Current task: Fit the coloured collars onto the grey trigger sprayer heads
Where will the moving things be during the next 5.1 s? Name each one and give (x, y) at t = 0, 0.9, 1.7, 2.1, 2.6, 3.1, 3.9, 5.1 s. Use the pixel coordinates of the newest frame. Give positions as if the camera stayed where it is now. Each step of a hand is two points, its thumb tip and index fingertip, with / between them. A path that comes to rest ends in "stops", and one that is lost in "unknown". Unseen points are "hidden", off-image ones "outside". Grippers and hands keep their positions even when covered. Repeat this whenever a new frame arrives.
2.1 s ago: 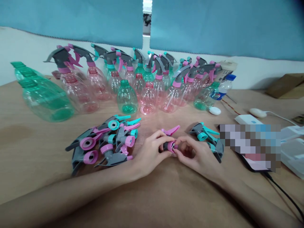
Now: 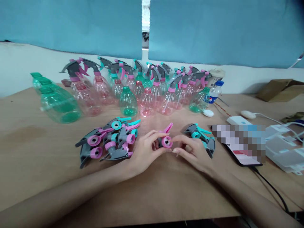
grey sprayer head with pink collar: (165, 141) (119, 135) stops
grey sprayer head with teal collar: (194, 131) (194, 131) (194, 131) (186, 138) (165, 142) (160, 148) (157, 141) (157, 142)
grey sprayer head with teal collar: (209, 144) (209, 144) (203, 141) (195, 147) (185, 145) (185, 138) (187, 134) (187, 134)
small white gasket: hidden hidden hidden hidden hidden (162, 149) (159, 142) (159, 142)
left hand: (169, 148)/(170, 138) (118, 144)/(122, 130) (163, 144)/(167, 140) (184, 141)/(192, 134) (165, 153)/(166, 145) (162, 153)/(165, 147) (161, 146)/(162, 140) (160, 148)/(161, 141)
right hand: (172, 150)/(169, 144) (169, 148)/(170, 150) (193, 145)/(198, 130) (188, 150)/(187, 135) (175, 150)/(174, 132) (176, 139)/(175, 126) (162, 144)/(160, 141) (158, 152)/(156, 141)

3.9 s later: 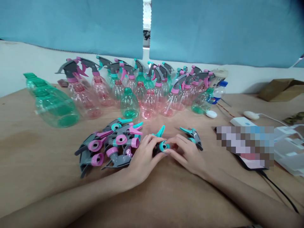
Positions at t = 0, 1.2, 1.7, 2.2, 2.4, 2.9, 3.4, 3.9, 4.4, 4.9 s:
left hand: (166, 151)/(167, 144) (165, 153)/(166, 146) (165, 153)/(167, 145) (165, 154)/(170, 146) (166, 155)/(170, 146) (165, 152)/(169, 145) (164, 150)/(169, 143) (165, 154)/(171, 145) (165, 157)/(171, 151) (167, 159)/(171, 153)
right hand: (168, 150)/(166, 146) (164, 158)/(161, 146) (163, 160)/(162, 148) (164, 160)/(166, 151) (164, 160)/(166, 150) (164, 159)/(165, 148) (166, 154)/(164, 147) (165, 157)/(166, 152) (164, 159)/(165, 153) (163, 160)/(166, 159)

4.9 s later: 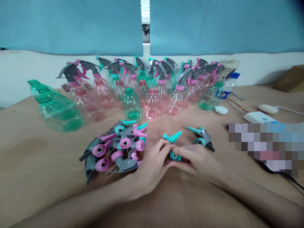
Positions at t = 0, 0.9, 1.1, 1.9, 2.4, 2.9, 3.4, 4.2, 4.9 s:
small white gasket: hidden hidden hidden (179, 148) (182, 139) (175, 150) stops
left hand: (175, 162)/(179, 155) (177, 161)/(178, 158) (175, 162)/(178, 159) (173, 159)/(177, 150) (172, 157)/(175, 149) (172, 158)/(177, 149) (174, 158)/(180, 149) (171, 155)/(178, 143) (171, 157)/(178, 148)
right hand: (171, 164)/(174, 162) (173, 161)/(179, 166) (173, 160)/(179, 166) (178, 150)/(184, 154) (183, 140)/(177, 137) (178, 150)/(179, 153) (181, 147)/(173, 141) (180, 154)/(176, 150) (179, 157)/(176, 152)

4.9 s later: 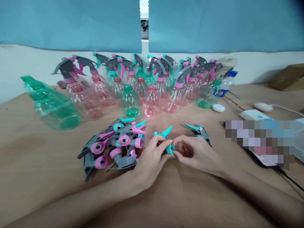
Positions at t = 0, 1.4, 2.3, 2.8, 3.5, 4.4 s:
grey sprayer head with teal collar: (168, 147) (170, 146) (170, 134) (115, 135) (112, 142) (112, 142)
grey sprayer head with teal collar: (201, 134) (201, 134) (201, 134) (201, 134) (200, 136) (167, 143)
small white gasket: (172, 149) hidden hidden hidden (114, 144) (114, 144)
left hand: (170, 153)/(176, 145) (173, 153)/(179, 137) (176, 163)/(176, 161) (187, 185)/(181, 178) (173, 162)/(176, 160) (171, 149)/(169, 136)
right hand: (177, 154)/(174, 149) (178, 147)/(172, 147) (174, 136)/(171, 132) (111, 147)/(113, 137) (195, 139)/(195, 125) (166, 152)/(167, 141)

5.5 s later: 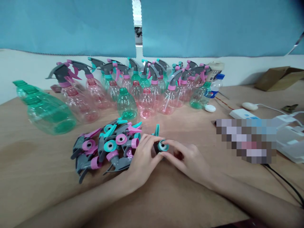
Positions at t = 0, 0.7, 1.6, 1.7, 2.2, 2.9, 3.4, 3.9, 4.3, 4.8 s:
grey sprayer head with teal collar: (161, 145) (163, 146) (169, 151) (169, 151) (169, 150) (164, 146) stops
small white gasket: (163, 146) (166, 148) hidden hidden hidden (178, 135) (178, 136) (172, 138) (168, 148) (167, 148)
left hand: (164, 150)/(164, 144) (166, 151)/(167, 147) (175, 159)/(170, 156) (175, 159)/(170, 156) (175, 160)/(172, 156) (170, 153)/(170, 147) (170, 154)/(171, 148) (170, 153)/(170, 144) (171, 154)/(170, 145) (168, 153)/(170, 145)
right hand: (165, 154)/(162, 145) (164, 155)/(165, 147) (162, 162)/(172, 156) (162, 162)/(172, 157) (163, 161)/(172, 160) (174, 142)/(178, 142) (175, 139)/(179, 133) (174, 142)/(171, 141) (170, 146)/(165, 145) (175, 150)/(171, 148)

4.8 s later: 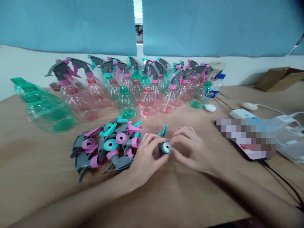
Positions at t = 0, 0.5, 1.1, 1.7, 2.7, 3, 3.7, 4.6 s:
grey sprayer head with teal collar: (164, 147) (165, 147) (164, 147) (164, 147) (164, 145) (167, 150) (103, 135) (92, 135)
small white gasket: (167, 148) (167, 148) (166, 148) hidden hidden (170, 152) hidden (91, 134)
left hand: (168, 153)/(170, 145) (166, 153)/(170, 145) (165, 153)/(170, 146) (169, 153)/(171, 143) (166, 151)/(170, 142) (172, 159)/(173, 146) (109, 139)/(115, 126) (95, 175)/(97, 165)
right hand: (175, 149)/(171, 147) (174, 151)/(169, 147) (171, 150)/(169, 148) (172, 148)/(172, 148) (173, 154)/(168, 152) (181, 142)/(177, 136) (170, 143)/(172, 145) (122, 186)/(121, 171)

